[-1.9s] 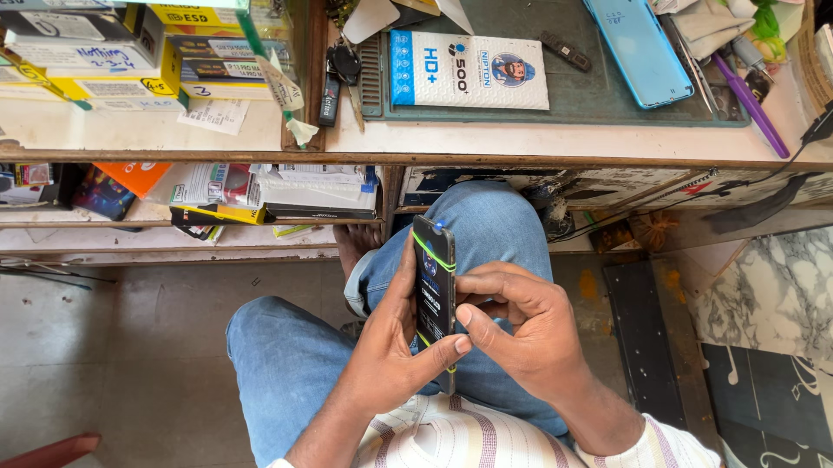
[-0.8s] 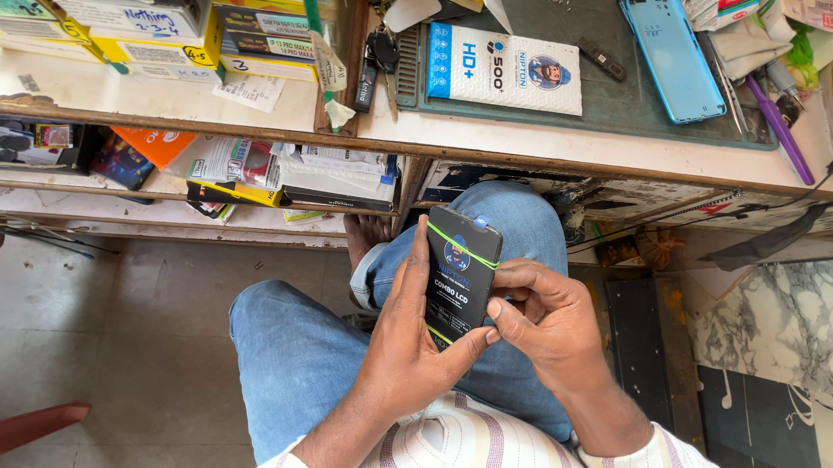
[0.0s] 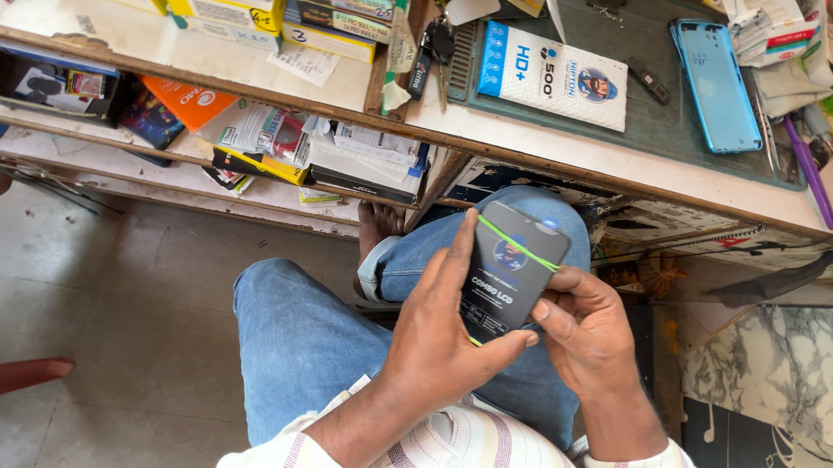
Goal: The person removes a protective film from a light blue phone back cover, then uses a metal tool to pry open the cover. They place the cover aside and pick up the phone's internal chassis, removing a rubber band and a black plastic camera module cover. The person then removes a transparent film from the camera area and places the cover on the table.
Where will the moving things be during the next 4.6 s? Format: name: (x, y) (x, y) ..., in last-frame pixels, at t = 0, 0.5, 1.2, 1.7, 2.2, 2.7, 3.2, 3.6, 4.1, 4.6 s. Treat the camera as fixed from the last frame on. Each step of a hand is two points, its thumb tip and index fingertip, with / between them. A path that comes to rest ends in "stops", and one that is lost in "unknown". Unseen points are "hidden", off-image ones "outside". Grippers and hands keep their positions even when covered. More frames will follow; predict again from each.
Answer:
opened phone chassis: (505, 279) (468, 306) (470, 322) (472, 329) (490, 319) (464, 328) (455, 327) (460, 320) (454, 320) (450, 319)
green rubber band: (517, 244) (484, 257) (496, 273) (514, 294) (533, 277) (510, 275) (575, 223) (655, 123) (671, 125) (671, 125)
left hand: (527, 338)/(459, 205) (460, 317)/(506, 261) (478, 340)/(502, 331) (485, 348)/(513, 292) (488, 368)/(517, 264) (453, 343)/(502, 307) (445, 343)/(490, 321) (452, 318)/(508, 284) (448, 314)/(485, 281) (445, 315)/(484, 280)
right hand: (543, 307)/(540, 281) (512, 313)/(503, 291) (500, 284)/(510, 272) (511, 301)/(524, 293) (542, 246)/(535, 256) (542, 289)/(536, 294) (573, 201)/(563, 210) (642, 116)/(660, 116) outside outside

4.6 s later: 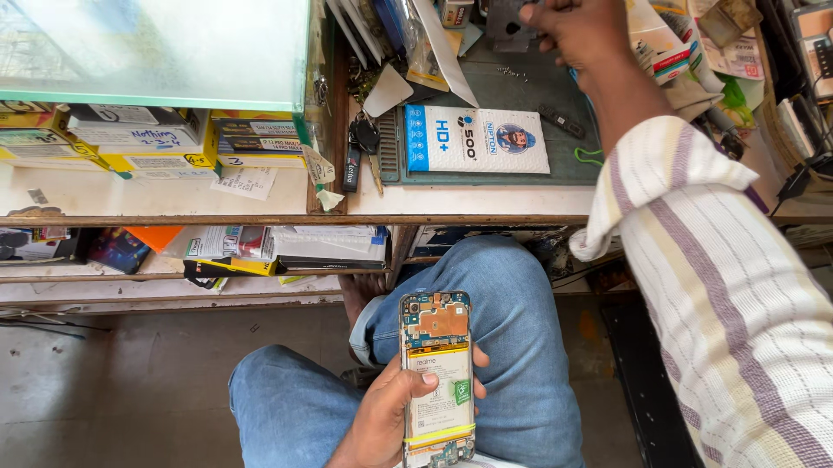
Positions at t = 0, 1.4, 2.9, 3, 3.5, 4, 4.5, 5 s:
opened phone chassis: (437, 381) (444, 387) (455, 392) stops
black plastic camera module cover: (512, 25) (545, 325) (519, 348) stops
left hand: (430, 380)/(463, 332) (442, 340)/(457, 346) (459, 344)/(470, 348) (462, 345)/(471, 347) (466, 349)/(473, 347) (461, 347)/(465, 343) (457, 345)/(466, 347) (464, 354)/(466, 345)
right hand: (518, 12)/(538, 16) (545, 303)/(530, 285) (495, 358)/(491, 318) (495, 357)/(490, 321) (493, 348)/(490, 334) (495, 342)/(490, 321) (496, 352)/(487, 317) (490, 357)/(488, 321)

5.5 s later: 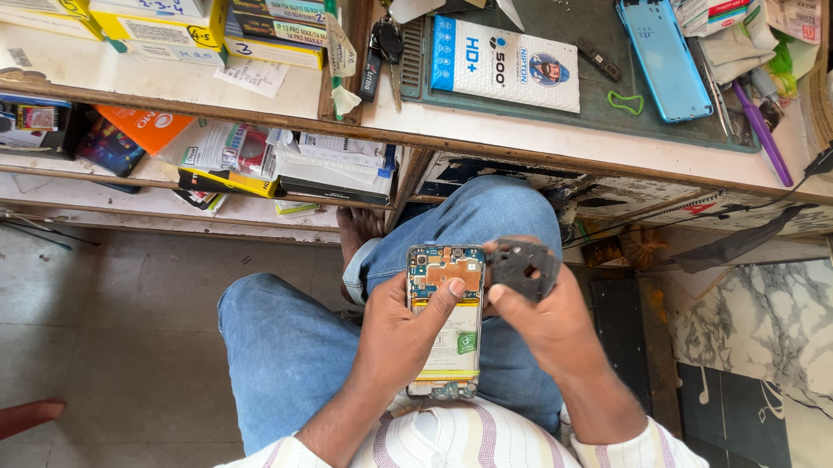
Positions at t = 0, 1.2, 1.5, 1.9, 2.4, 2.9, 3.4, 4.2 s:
opened phone chassis: (445, 322) (454, 333) (454, 333) (458, 335) (463, 335) (461, 338) (459, 337) (460, 345)
black plastic camera module cover: (525, 268) (546, 266) (511, 284) (488, 289) (480, 288) (477, 292) (472, 289) (470, 299)
left hand: (458, 284)/(463, 283) (460, 284)/(474, 286) (432, 270)/(469, 289) (417, 270)/(457, 304) (431, 270)/(462, 310) (451, 275)/(469, 312) (442, 275)/(471, 304) (442, 286)/(473, 305)
right hand: (495, 290)/(493, 253) (567, 307)/(530, 227) (528, 295)/(521, 241) (507, 298)/(507, 262) (496, 294)/(491, 265) (494, 292)/(489, 262) (522, 275)/(508, 255) (514, 293)/(503, 289)

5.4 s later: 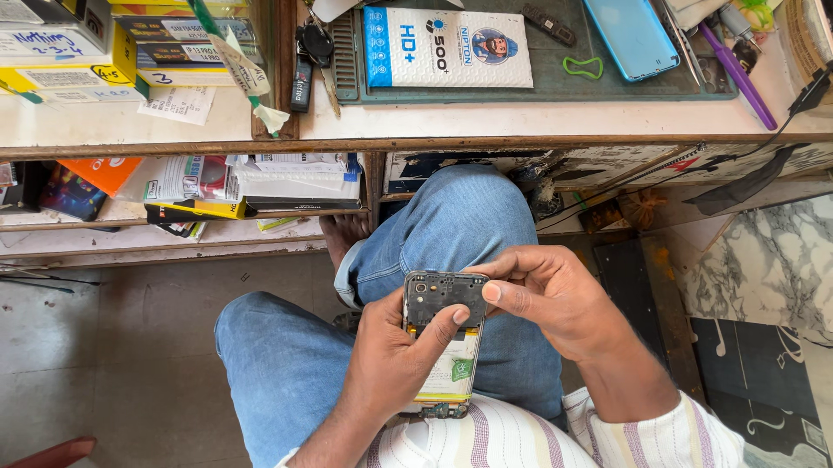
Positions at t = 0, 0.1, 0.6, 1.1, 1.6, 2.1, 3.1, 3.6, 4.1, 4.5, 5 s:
opened phone chassis: (442, 346) (443, 347) (428, 341) (428, 336) (433, 344) (436, 341) (445, 349) (454, 349) (450, 351) (436, 340) (429, 336)
black plastic camera module cover: (445, 302) (445, 303) (425, 289) (425, 289) (433, 298) (435, 296) (449, 311) (459, 314) (454, 313) (437, 294) (425, 284)
left hand: (462, 311)/(463, 306) (464, 313)/(465, 311) (440, 296)/(443, 295) (442, 296)/(431, 279) (466, 324)/(440, 291) (469, 325)/(442, 286) (479, 339)/(448, 300) (490, 342)/(459, 296) (488, 335)/(453, 295) (470, 319)/(445, 284) (442, 296)/(432, 276)
right hand: (493, 291)/(475, 279) (494, 292)/(477, 282) (473, 295)/(449, 265) (463, 301)/(447, 266) (468, 309)/(459, 286) (477, 302)/(457, 280) (493, 317)/(467, 288) (506, 310)/(474, 290) (502, 311)/(475, 294) (480, 304)/(457, 264) (475, 298)/(456, 253)

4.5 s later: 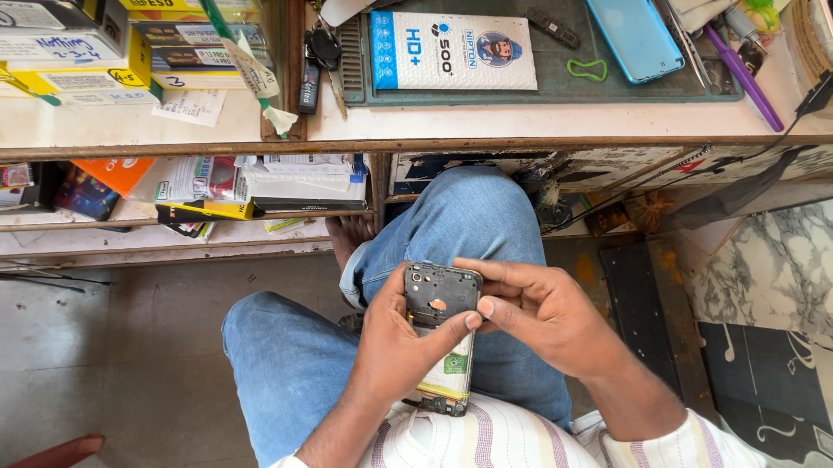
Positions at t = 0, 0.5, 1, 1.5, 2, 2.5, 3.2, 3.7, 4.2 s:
opened phone chassis: (440, 339) (433, 336) (436, 340) (432, 333) (434, 337) (439, 332) (455, 345) (454, 348) (456, 353)
black plastic camera module cover: (441, 294) (430, 284) (437, 292) (424, 281) (427, 282) (437, 288) (453, 287) (454, 292) (458, 298)
left hand: (474, 319)/(449, 284) (446, 296)/(437, 276) (458, 305)/(441, 282) (443, 290)/(434, 272) (439, 290)/(439, 272) (455, 297)/(444, 285) (458, 303)/(457, 252) (462, 346)/(463, 246) (379, 291)/(471, 261)
right hand: (484, 304)/(461, 264) (479, 298)/(461, 254) (473, 294)/(453, 268) (474, 296)/(457, 256) (466, 302)/(452, 271) (472, 293)/(457, 273) (484, 292)/(477, 252) (477, 302)/(466, 262) (447, 331)/(436, 267)

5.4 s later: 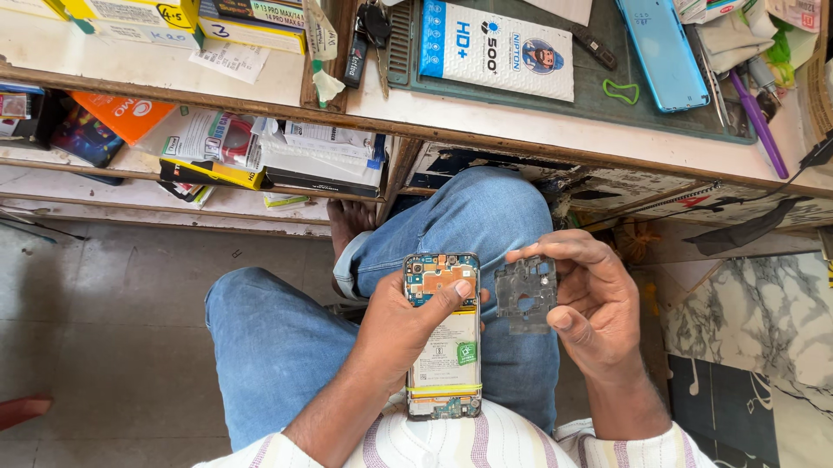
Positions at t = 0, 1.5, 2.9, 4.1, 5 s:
black plastic camera module cover: (526, 295) (559, 239) (521, 55) stops
left hand: (468, 285)/(470, 287) (410, 269)/(468, 260) (405, 282)/(470, 275) (473, 315)/(473, 251) (477, 309)/(477, 251)
right hand: (559, 321)/(547, 250) (602, 259)/(597, 210) (479, 326)/(486, 313) (495, 301)/(485, 264) (493, 291)/(481, 264)

